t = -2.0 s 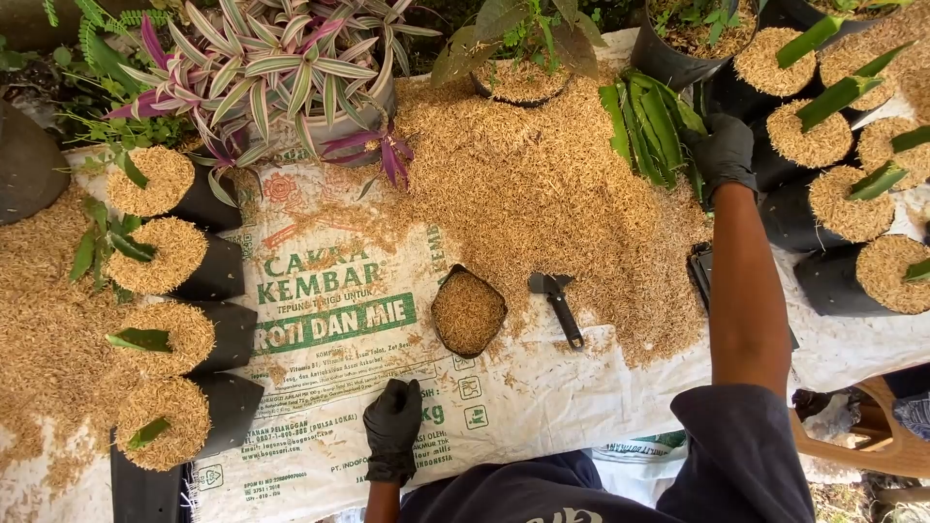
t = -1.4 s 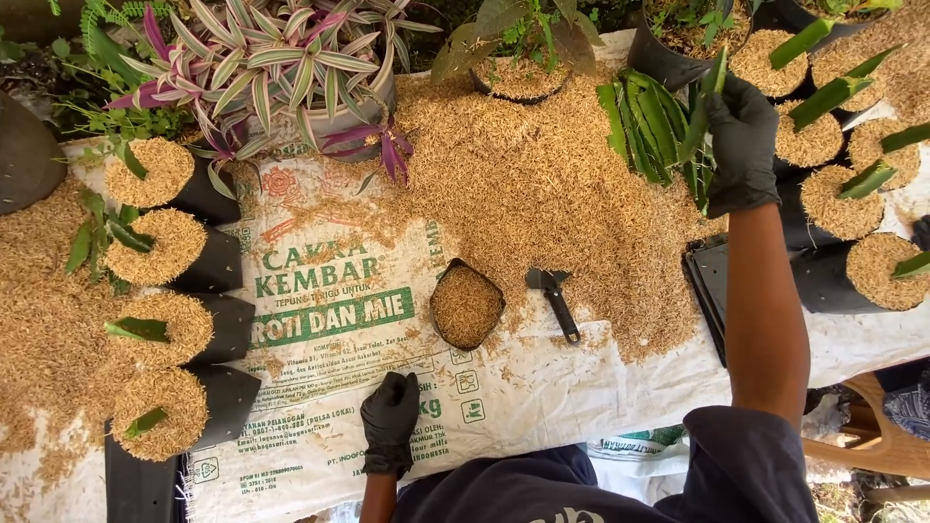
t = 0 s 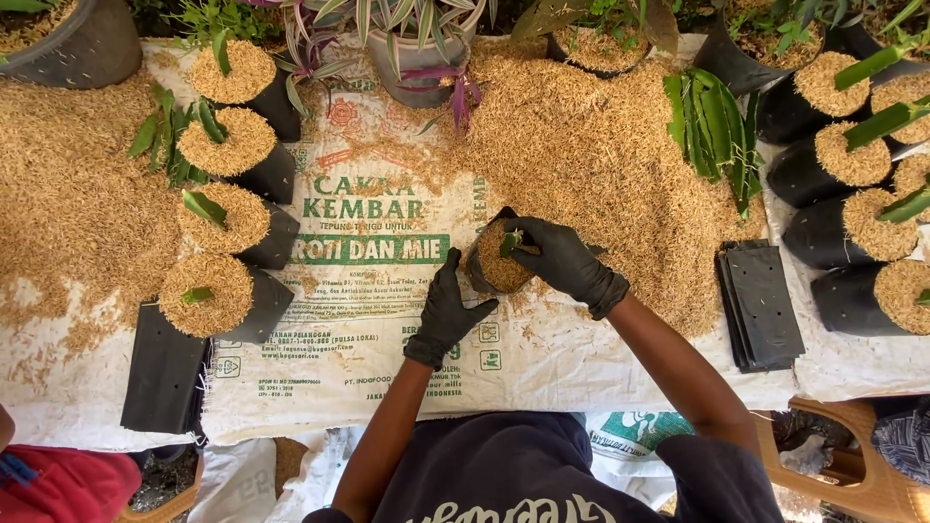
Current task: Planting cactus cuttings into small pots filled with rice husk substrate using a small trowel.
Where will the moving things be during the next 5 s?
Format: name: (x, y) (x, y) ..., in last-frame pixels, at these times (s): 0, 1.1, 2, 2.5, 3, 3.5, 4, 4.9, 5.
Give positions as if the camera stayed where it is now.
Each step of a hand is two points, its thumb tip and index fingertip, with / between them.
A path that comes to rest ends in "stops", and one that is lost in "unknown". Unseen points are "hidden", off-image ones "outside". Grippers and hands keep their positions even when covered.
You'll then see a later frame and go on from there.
left hand: (497, 291)/(455, 247) (514, 296)/(470, 246) (513, 300)/(469, 247) (505, 295)/(463, 246) (514, 262)/(505, 236) (499, 270)/(505, 235) (492, 278)/(503, 238) (516, 259)/(511, 235) (514, 258)/(506, 237)
right hand: (515, 251)/(510, 222) (518, 250)/(510, 232) (516, 251)/(502, 241) (520, 249)/(500, 242) (520, 255)/(506, 246) (516, 258)/(505, 208) (511, 245)/(512, 219) (513, 246)/(521, 235) (512, 244)/(521, 234)

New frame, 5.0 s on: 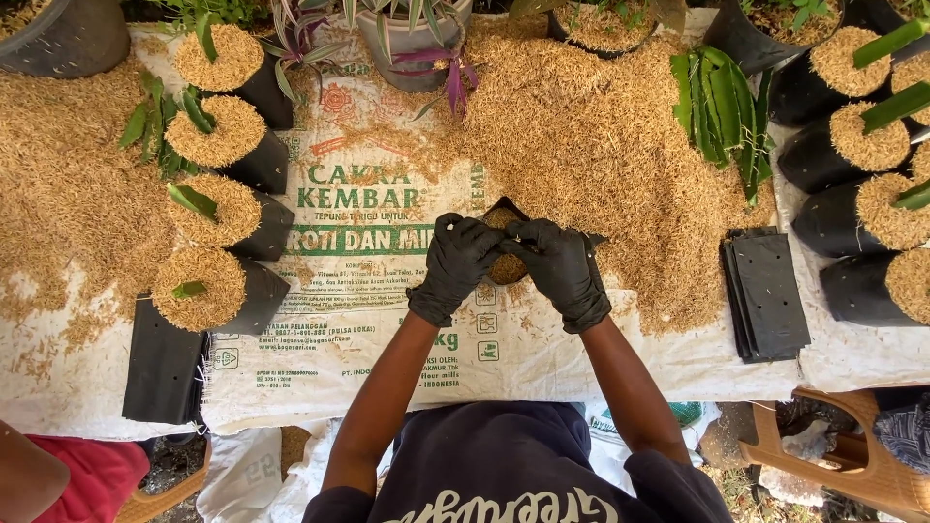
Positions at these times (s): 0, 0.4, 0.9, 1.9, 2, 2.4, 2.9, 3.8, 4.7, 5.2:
small black trowel: (596, 240) (596, 240) (590, 239) (581, 237) (585, 243) (591, 253) (564, 226) (546, 240) (585, 287) (560, 237)
left hand: (509, 251)/(502, 230) (510, 246)/(497, 222) (504, 249)/(498, 219) (497, 260)/(496, 222) (496, 262)/(497, 224) (493, 267)/(499, 226) (506, 250)/(500, 232) (505, 244)/(500, 215) (502, 260)/(504, 223) (511, 245)/(501, 225)
right hand: (506, 238)/(515, 227) (509, 241)/(519, 230) (529, 245)/(535, 229) (582, 237)/(588, 246) (587, 242)/(595, 249) (594, 257)/(607, 262) (570, 273)/(585, 258) (567, 279)/(582, 264) (594, 303)/(604, 307) (564, 231)/(571, 238)

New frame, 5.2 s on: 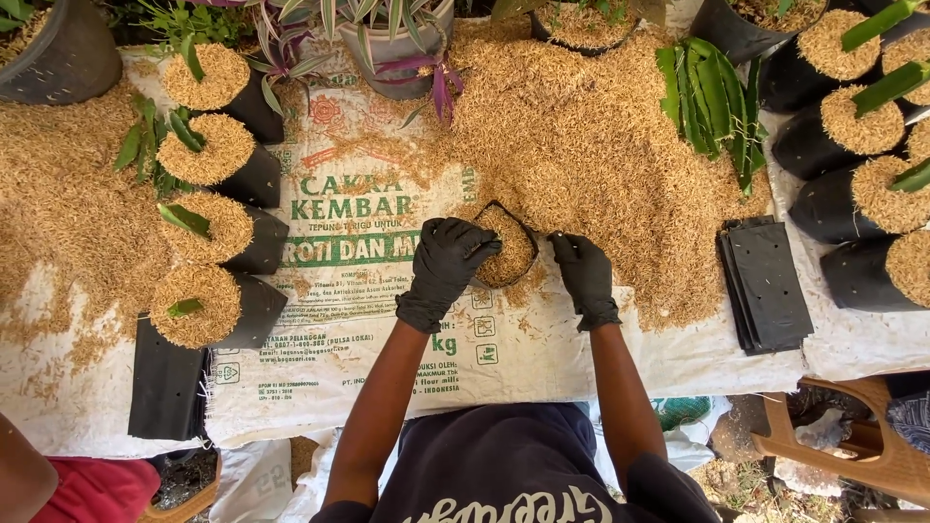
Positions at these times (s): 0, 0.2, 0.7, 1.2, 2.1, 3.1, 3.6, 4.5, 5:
small black trowel: (549, 237) (569, 238) (547, 223) (539, 230) (527, 237) (602, 267) (581, 239) (585, 313) (499, 286)
left hand: (501, 247)/(490, 228) (501, 245)/(487, 232) (488, 270)/(487, 245) (498, 260)/(482, 250) (499, 263)/(490, 244) (480, 282)/(497, 236) (489, 266)/(494, 227) (433, 296)/(429, 275) (424, 315)/(418, 293)
right hand: (553, 231)/(562, 238) (573, 239)/(582, 243) (572, 272)/(588, 246) (563, 277)/(576, 252) (552, 282)/(565, 261) (607, 291)/(616, 296) (581, 253)/(594, 258) (610, 334)/(622, 317) (533, 312)/(535, 299)

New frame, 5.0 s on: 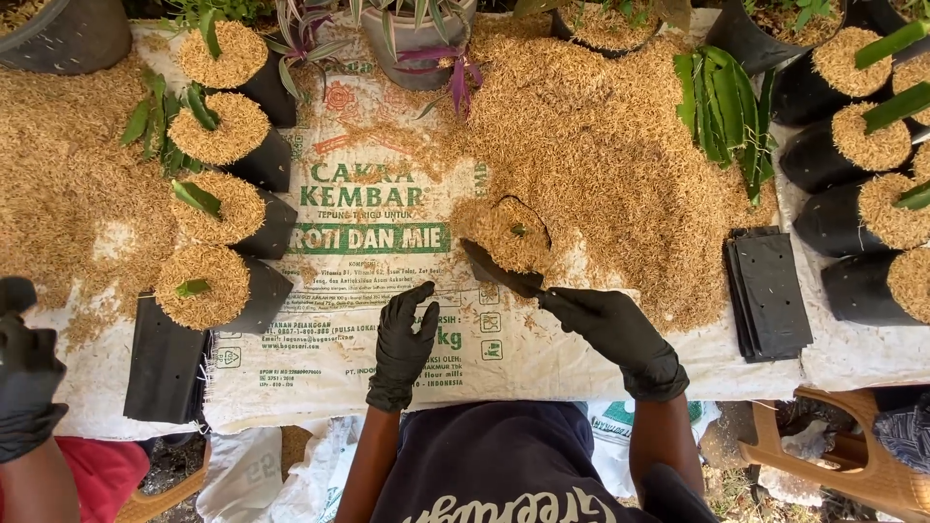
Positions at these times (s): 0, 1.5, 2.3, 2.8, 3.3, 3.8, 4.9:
small black trowel: (516, 279) (618, 289) (556, 220) (575, 225) (604, 250) (574, 221) (528, 288)
left hand: (435, 305)/(431, 282) (508, 291)/(510, 258) (518, 307)/(515, 264) (516, 305)/(509, 264) (516, 307)/(510, 266) (519, 306)/(513, 266) (476, 305)/(468, 262)
right hand: (550, 306)/(551, 294) (638, 322)/(642, 313) (563, 226)/(574, 226) (595, 248)/(611, 224) (614, 273)/(627, 270) (588, 232)/(598, 235) (565, 309)/(564, 293)

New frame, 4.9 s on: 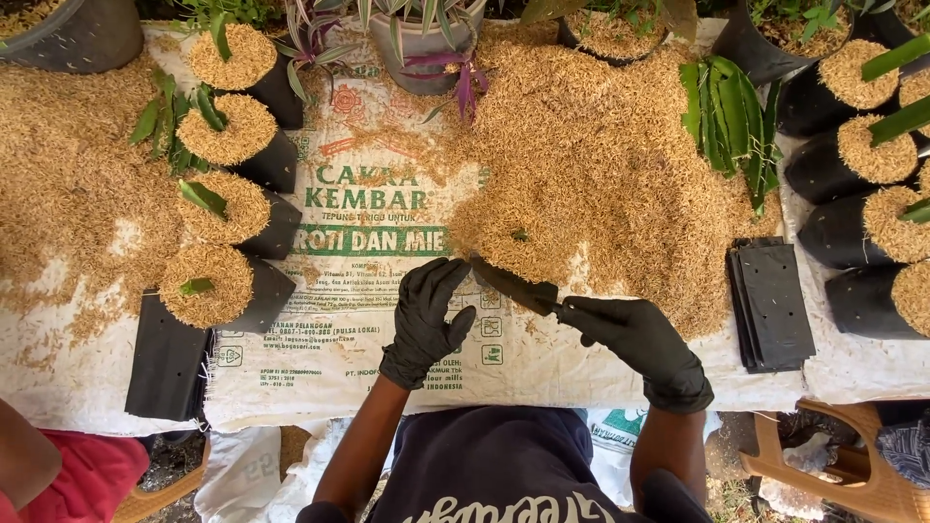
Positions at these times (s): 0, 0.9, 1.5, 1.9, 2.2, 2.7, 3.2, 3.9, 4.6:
small black trowel: (529, 293) (568, 298) (558, 226) (548, 213) (566, 231) (580, 280) (550, 308) (586, 275) (542, 210)
left hand: (476, 310)/(470, 266) (501, 284)/(508, 244) (487, 253)/(493, 219) (497, 252)/(507, 216) (499, 262)/(504, 223) (506, 298)/(507, 255) (493, 297)/(495, 258) (520, 296)/(515, 251) (515, 294)/(510, 249)
right hand: (566, 316)/(565, 300) (599, 332)/(601, 308) (593, 252)/(597, 228) (585, 236)/(585, 211) (594, 264)/(602, 240) (607, 325)/(617, 304) (585, 342)/(592, 320) (611, 318)/(620, 297) (579, 238)/(577, 211)

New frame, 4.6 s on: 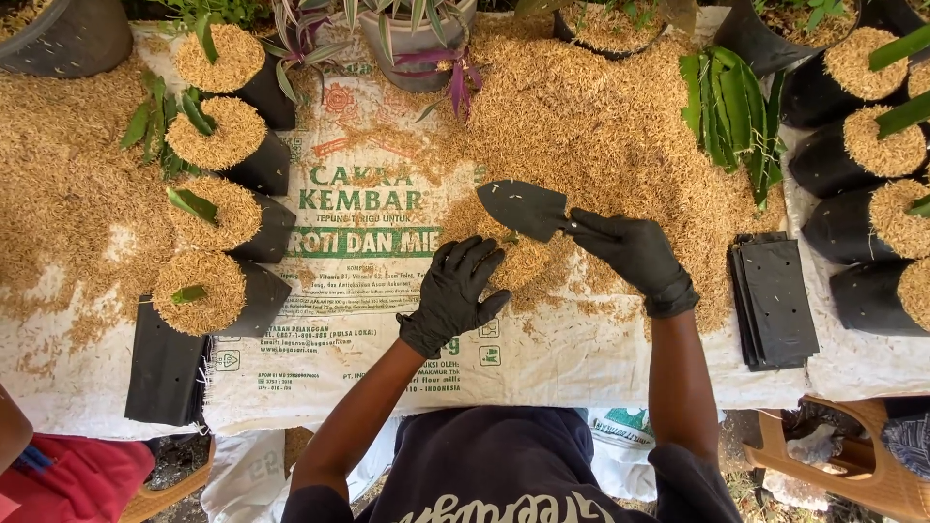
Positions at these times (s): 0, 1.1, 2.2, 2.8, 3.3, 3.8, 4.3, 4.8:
small black trowel: (538, 212) (565, 232) (607, 273) (657, 284) (588, 270) (567, 261) (549, 264) (617, 274)
left hand: (512, 298)/(506, 252) (509, 301)/(504, 258) (513, 307)/(512, 275) (491, 296)/(485, 265) (483, 268)/(480, 260) (482, 271)/(464, 281) (485, 267)/(473, 280) (501, 292)/(491, 294)
right hand: (575, 241)/(574, 213) (594, 268)/(601, 243) (630, 321)/(610, 307) (587, 296)/(601, 272) (543, 268)/(548, 252) (521, 262)/(536, 246) (510, 263)/(522, 243) (568, 273)/(576, 260)

